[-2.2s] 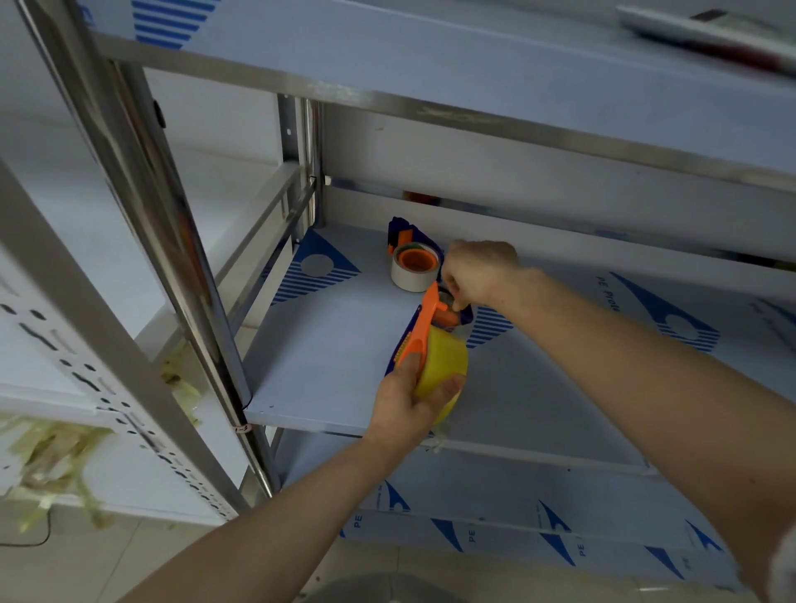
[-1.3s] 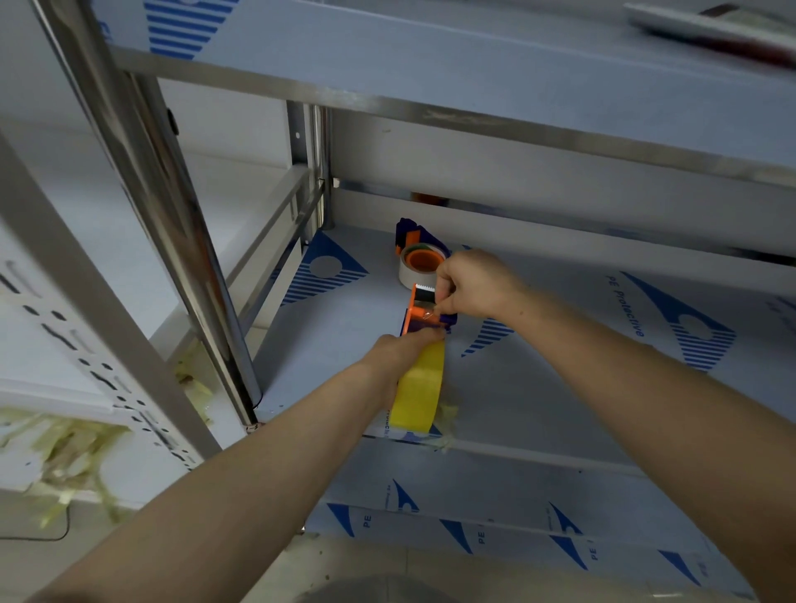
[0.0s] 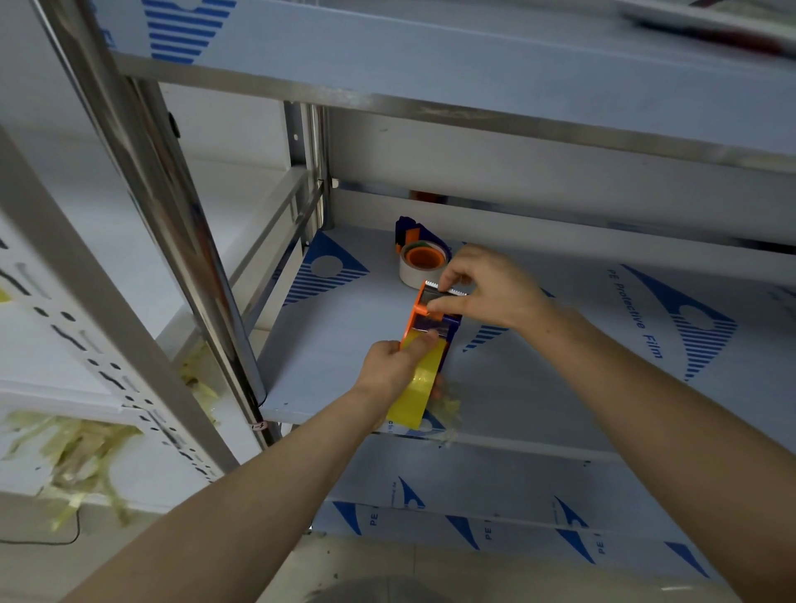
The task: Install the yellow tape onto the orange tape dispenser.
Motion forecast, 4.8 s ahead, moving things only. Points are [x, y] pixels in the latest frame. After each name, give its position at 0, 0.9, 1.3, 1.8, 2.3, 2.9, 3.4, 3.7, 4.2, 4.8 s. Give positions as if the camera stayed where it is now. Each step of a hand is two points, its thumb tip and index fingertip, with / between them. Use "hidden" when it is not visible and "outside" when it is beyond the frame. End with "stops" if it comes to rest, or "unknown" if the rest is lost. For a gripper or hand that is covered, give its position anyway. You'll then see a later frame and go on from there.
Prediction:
left hand: [440, 332]/[432, 360] [432, 325]/[429, 355] [437, 341]/[432, 356] [424, 341]/[422, 355] [416, 337]/[418, 356] [413, 337]/[416, 355] [414, 335]/[417, 354] stops
right hand: [425, 305]/[437, 287] [440, 271]/[453, 272] [441, 248]/[449, 243] [440, 239]/[452, 237] [439, 278]/[446, 279] [459, 267]/[450, 270] [430, 277]/[423, 293] [432, 277]/[423, 288] [432, 282]/[419, 280] [440, 289]/[430, 283]

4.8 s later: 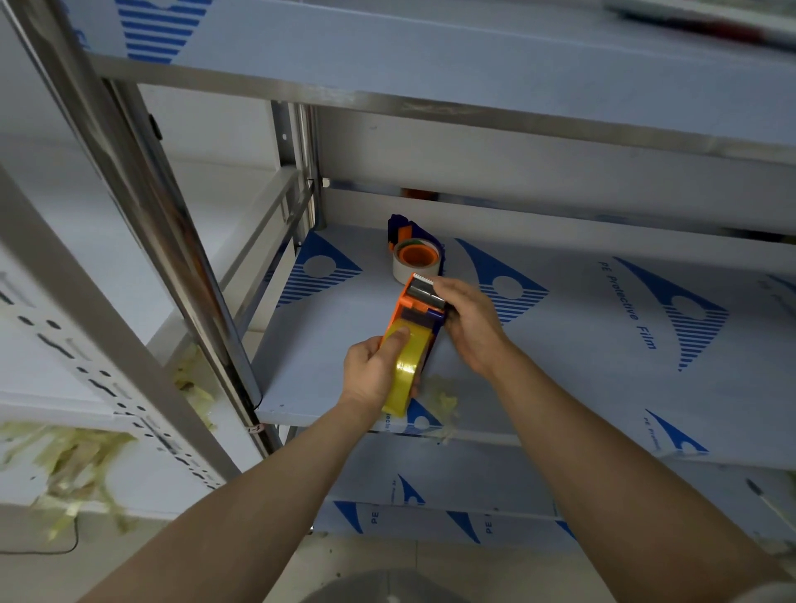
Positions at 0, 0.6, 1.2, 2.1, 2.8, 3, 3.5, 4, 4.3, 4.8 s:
orange and blue dispenser with yellow tape: [412, 342] [394, 333] [373, 307] [401, 302] [438, 304] [481, 308] [696, 366] outside outside outside
left hand: [406, 329]/[408, 351] [382, 313]/[388, 332] [365, 296]/[397, 303] [418, 302]/[401, 315] [437, 300]/[421, 316] [487, 310]/[460, 321] [654, 358]/[602, 333] outside outside outside
right hand: [432, 286]/[422, 281] [436, 292]/[427, 292] [379, 340]/[378, 317] [402, 338]/[404, 316] [432, 350]/[437, 311] [470, 354]/[475, 319] [675, 407]/[677, 360] outside outside outside

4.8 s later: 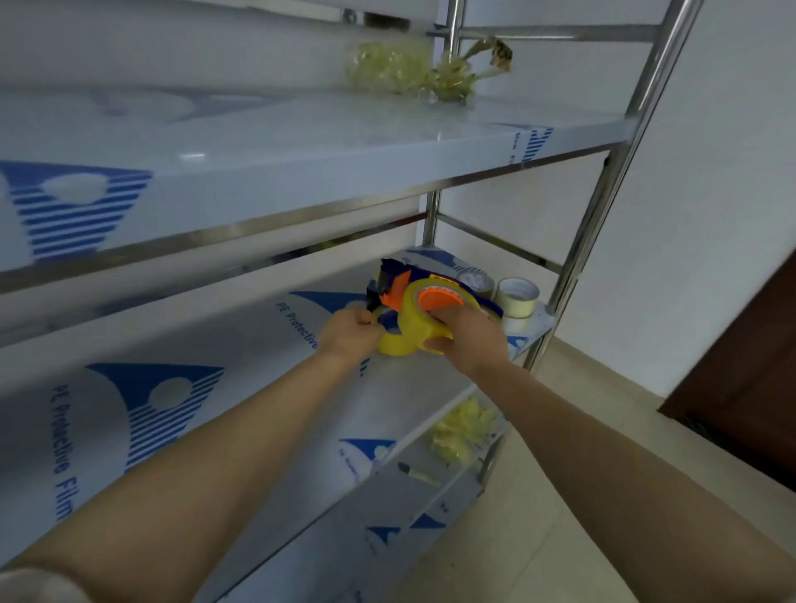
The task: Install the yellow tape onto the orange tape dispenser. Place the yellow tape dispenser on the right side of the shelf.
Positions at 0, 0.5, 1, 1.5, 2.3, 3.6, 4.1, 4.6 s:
orange and blue dispenser with yellow tape: [428, 305] [466, 242] [442, 243] [436, 256] hidden hidden hidden hidden
left hand: [371, 334]/[363, 332] [426, 260]/[428, 264] [429, 252]/[420, 241] [423, 254]/[411, 244] [183, 445]/[151, 418] unknown
right hand: [425, 338]/[427, 305] [478, 261]/[464, 244] [455, 247]/[450, 244] [439, 264]/[422, 248] [212, 435]/[202, 404] outside outside unknown

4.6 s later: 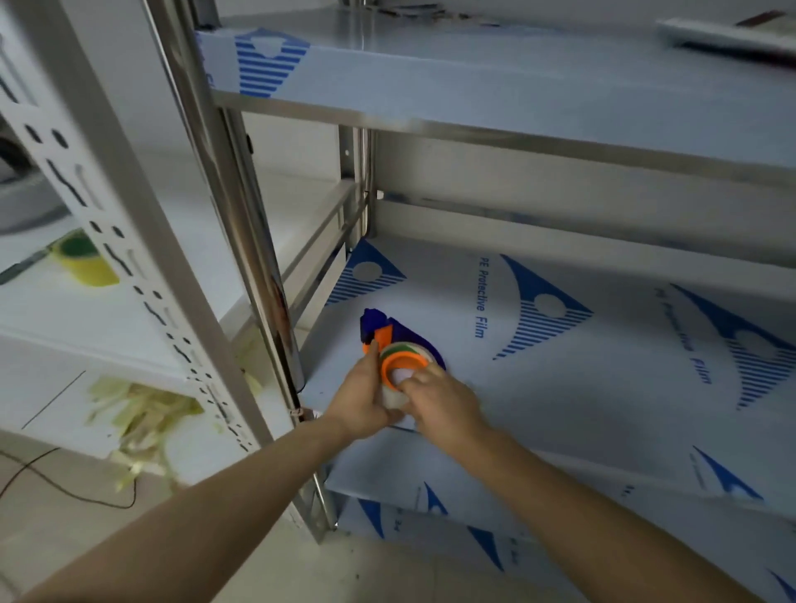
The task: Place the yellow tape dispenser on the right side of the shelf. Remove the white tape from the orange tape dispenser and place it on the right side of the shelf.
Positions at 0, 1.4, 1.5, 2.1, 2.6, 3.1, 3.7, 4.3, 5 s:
orange and blue tape dispenser: [396, 348] [411, 386] [411, 380] [393, 361] stops
white tape roll: [403, 374] [390, 364] [389, 356] [494, 331] outside outside outside outside outside
left hand: [417, 403]/[390, 347] [420, 402]/[374, 334] [423, 393]/[373, 322] [514, 365]/[486, 304] [749, 435]/[703, 371] outside outside outside outside
right hand: [407, 400]/[402, 378] [452, 363]/[446, 378] [455, 360]/[447, 372] [528, 332]/[521, 305] outside/[795, 444] outside outside outside outside

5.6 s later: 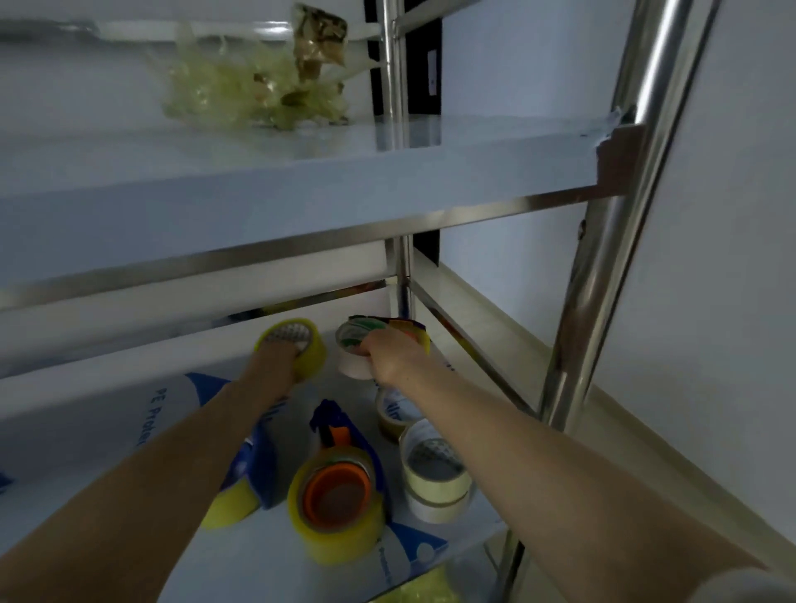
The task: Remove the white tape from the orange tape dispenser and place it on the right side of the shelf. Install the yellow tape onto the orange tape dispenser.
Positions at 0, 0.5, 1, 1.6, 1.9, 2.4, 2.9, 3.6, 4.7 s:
white tape roll: [361, 346] [318, 379] [325, 383] hidden hidden hidden hidden hidden hidden
yellow tape roll: [292, 347] [199, 370] [115, 453] outside hidden hidden hidden outside hidden
left hand: [292, 370]/[288, 362] [220, 393]/[202, 367] [129, 491]/[109, 473] unknown
right hand: [373, 364]/[371, 350] [352, 389]/[327, 374] [208, 440]/[140, 399] outside unknown

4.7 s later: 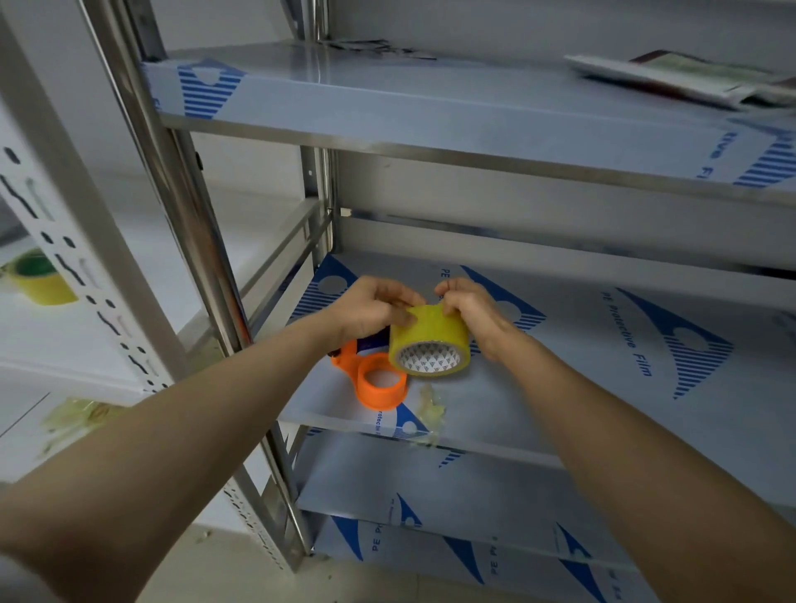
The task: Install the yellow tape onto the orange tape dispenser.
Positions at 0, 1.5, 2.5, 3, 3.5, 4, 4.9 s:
orange and blue tape dispenser: [372, 369] [374, 371] [367, 351] [358, 317] [358, 295] [368, 298] [362, 287]
yellow tape roll: [429, 341] [418, 348] [382, 378] [366, 347] [377, 340] [383, 353] [367, 347]
left hand: [412, 318]/[424, 305] [367, 332]/[377, 340] [353, 362]/[359, 383] [330, 337]/[346, 363] [362, 287]/[380, 313] [365, 299]/[358, 299] [350, 279]/[356, 289]
right hand: [444, 312]/[431, 296] [425, 330]/[422, 323] [399, 353]/[407, 336] [353, 379]/[354, 362] [367, 363]/[359, 342] [385, 310]/[380, 337] [360, 349]/[349, 335]

